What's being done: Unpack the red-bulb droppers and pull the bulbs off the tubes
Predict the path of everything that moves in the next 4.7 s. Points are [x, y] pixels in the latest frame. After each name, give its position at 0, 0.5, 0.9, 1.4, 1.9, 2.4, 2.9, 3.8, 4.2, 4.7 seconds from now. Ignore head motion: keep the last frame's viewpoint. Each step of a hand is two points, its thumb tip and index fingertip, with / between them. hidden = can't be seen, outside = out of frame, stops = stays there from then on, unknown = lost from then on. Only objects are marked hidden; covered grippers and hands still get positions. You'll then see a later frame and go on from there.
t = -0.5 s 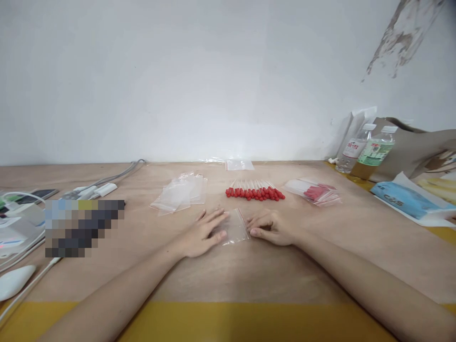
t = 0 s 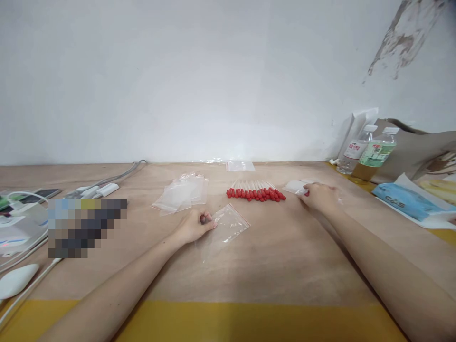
clear zip bag: [222, 231] [173, 194] [170, 198] stops
clear zip bag: [308, 191] [285, 172] [236, 230] [242, 234] [243, 228] [244, 228] [245, 236] [249, 239] [247, 233] [248, 231]
left hand: [217, 224]/[210, 223] [163, 196]/[155, 186] [218, 227]/[218, 211] [222, 218]/[222, 209] [235, 229]/[227, 214] [235, 226]/[224, 211] [238, 239]/[231, 220] [234, 226]/[231, 234] [224, 222]/[226, 229] [227, 225]/[229, 227]
right hand: [302, 195]/[304, 191] [294, 169]/[292, 171] [245, 221]/[247, 205] [244, 247]/[234, 225] [240, 236]/[239, 219] [243, 230]/[240, 217] [236, 230]/[227, 232] [240, 227]/[234, 228] [240, 228]/[237, 233] [249, 248]/[250, 228]

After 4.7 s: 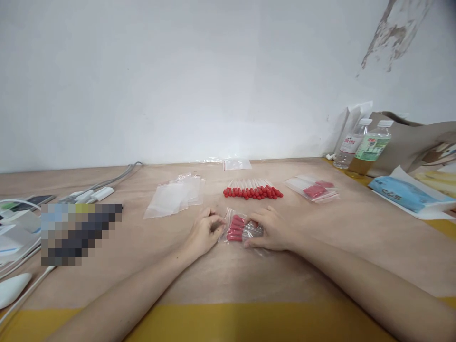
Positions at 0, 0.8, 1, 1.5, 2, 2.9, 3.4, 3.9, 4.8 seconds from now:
clear zip bag: [243, 231] [241, 223] stops
bunch of red-bulb droppers: hidden [238, 225] [237, 226] [222, 217] [179, 190] [220, 190] stops
bunch of red-bulb droppers: hidden hidden hidden [239, 218] [239, 217] [240, 218] [238, 223] [236, 222] [205, 205]
left hand: [224, 225]/[226, 226] [233, 232]/[234, 225] [234, 231]/[236, 222] [219, 219]/[217, 212] [179, 190]/[176, 186] [218, 200]/[218, 195] [236, 227]/[241, 212] [234, 230]/[240, 223] [202, 209]/[205, 205]
right hand: [246, 247]/[247, 227] [247, 227]/[247, 219] [247, 228]/[247, 221] [249, 227]/[248, 218] stops

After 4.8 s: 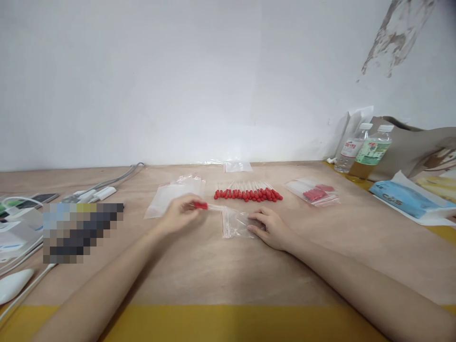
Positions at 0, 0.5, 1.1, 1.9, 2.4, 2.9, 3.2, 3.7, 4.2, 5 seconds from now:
clear zip bag: [241, 224] [241, 224] [241, 224] [249, 223] [247, 234] [178, 198] stops
clear zip bag: [310, 192] [310, 192] [310, 192] [310, 192] [310, 190] [244, 222] [238, 242] [228, 238] [227, 246] [228, 247]
bunch of red-bulb droppers: [205, 206] [208, 188] [216, 192] [214, 192] [214, 192] hidden hidden hidden hidden hidden
left hand: [202, 210]/[205, 206] [206, 190]/[212, 188] [216, 211]/[223, 198] [220, 214]/[222, 208] [230, 221]/[229, 206] [165, 196]/[156, 184] [228, 245]/[236, 223] [231, 251]/[229, 225] [239, 230]/[249, 230] [240, 232]/[240, 237]
right hand: [251, 227]/[247, 219] [251, 228]/[244, 219] [250, 229]/[244, 218] [288, 193]/[287, 191] [310, 193]/[308, 193] [258, 211]/[260, 211] [246, 227]/[246, 224] [242, 236]/[246, 218] [240, 239]/[246, 223] [244, 233]/[248, 235]

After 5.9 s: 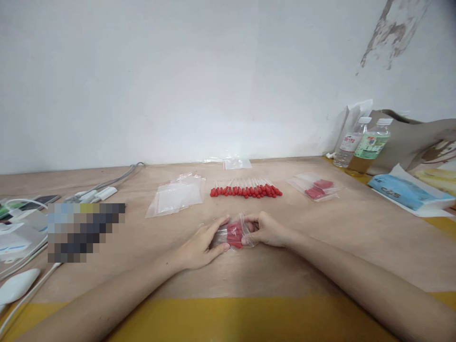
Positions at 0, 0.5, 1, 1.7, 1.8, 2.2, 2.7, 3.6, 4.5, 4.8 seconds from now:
clear zip bag: [231, 235] [230, 233] [231, 230] [226, 225] [225, 226] stops
bunch of red-bulb droppers: hidden [234, 229] [245, 219] [243, 182] [239, 184] [240, 190] hidden hidden hidden hidden
bunch of red-bulb droppers: hidden hidden [229, 233] [225, 228] [225, 228] [225, 229] [226, 227] [237, 219] [248, 185] [252, 190]
left hand: [227, 246]/[230, 218] [227, 239]/[234, 216] [224, 237]/[228, 217] [221, 234]/[224, 218] [220, 234]/[225, 218] [220, 235]/[224, 217] [223, 229]/[226, 215] [224, 230]/[228, 215] [219, 240]/[225, 216] unknown
right hand: [243, 242]/[243, 234] [239, 243]/[234, 235] [251, 220]/[248, 216] [242, 179]/[235, 177] [237, 181]/[231, 180] [241, 195]/[235, 192] [238, 238]/[229, 222] [238, 224]/[229, 219] [247, 184]/[241, 178] [248, 195]/[245, 191]

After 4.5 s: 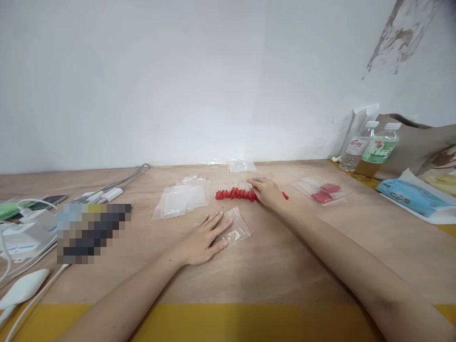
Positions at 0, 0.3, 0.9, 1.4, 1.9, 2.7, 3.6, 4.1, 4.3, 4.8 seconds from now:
clear zip bag: [231, 229] [231, 230] [230, 232] [218, 220] [176, 200] stops
clear zip bag: [321, 187] [321, 187] [321, 187] [319, 187] [328, 180] [247, 236] [247, 235] [247, 239] [246, 237] [244, 228]
right hand: [253, 187]/[246, 181] [255, 198]/[251, 194] [251, 232]/[244, 227] [314, 190]/[321, 185] [339, 174]/[342, 174] [236, 213]/[232, 210] [241, 226]/[224, 223] [239, 221]/[235, 229] [239, 222]/[235, 229] [245, 213]/[240, 212]

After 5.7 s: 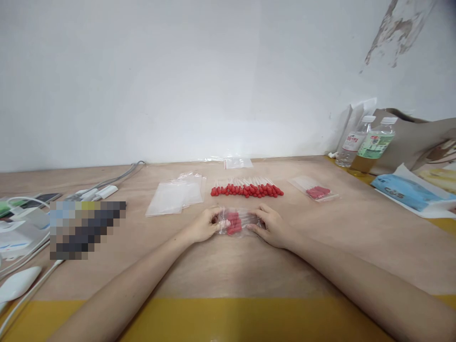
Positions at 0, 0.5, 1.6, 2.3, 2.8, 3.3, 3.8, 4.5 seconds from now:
bunch of red-bulb droppers: [236, 217] [236, 221] [225, 211] [167, 179] [223, 185] [221, 188] hidden hidden
bunch of red-bulb droppers: [237, 229] [238, 231] [236, 225] [236, 225] [236, 225] [236, 226] [236, 226] [230, 217]
left hand: [230, 222]/[231, 220] [236, 225]/[236, 222] [222, 215]/[223, 207] [171, 181]/[167, 174] [219, 186]/[225, 185] [215, 206]/[217, 205] [234, 235]/[239, 224] [227, 220]/[228, 215]

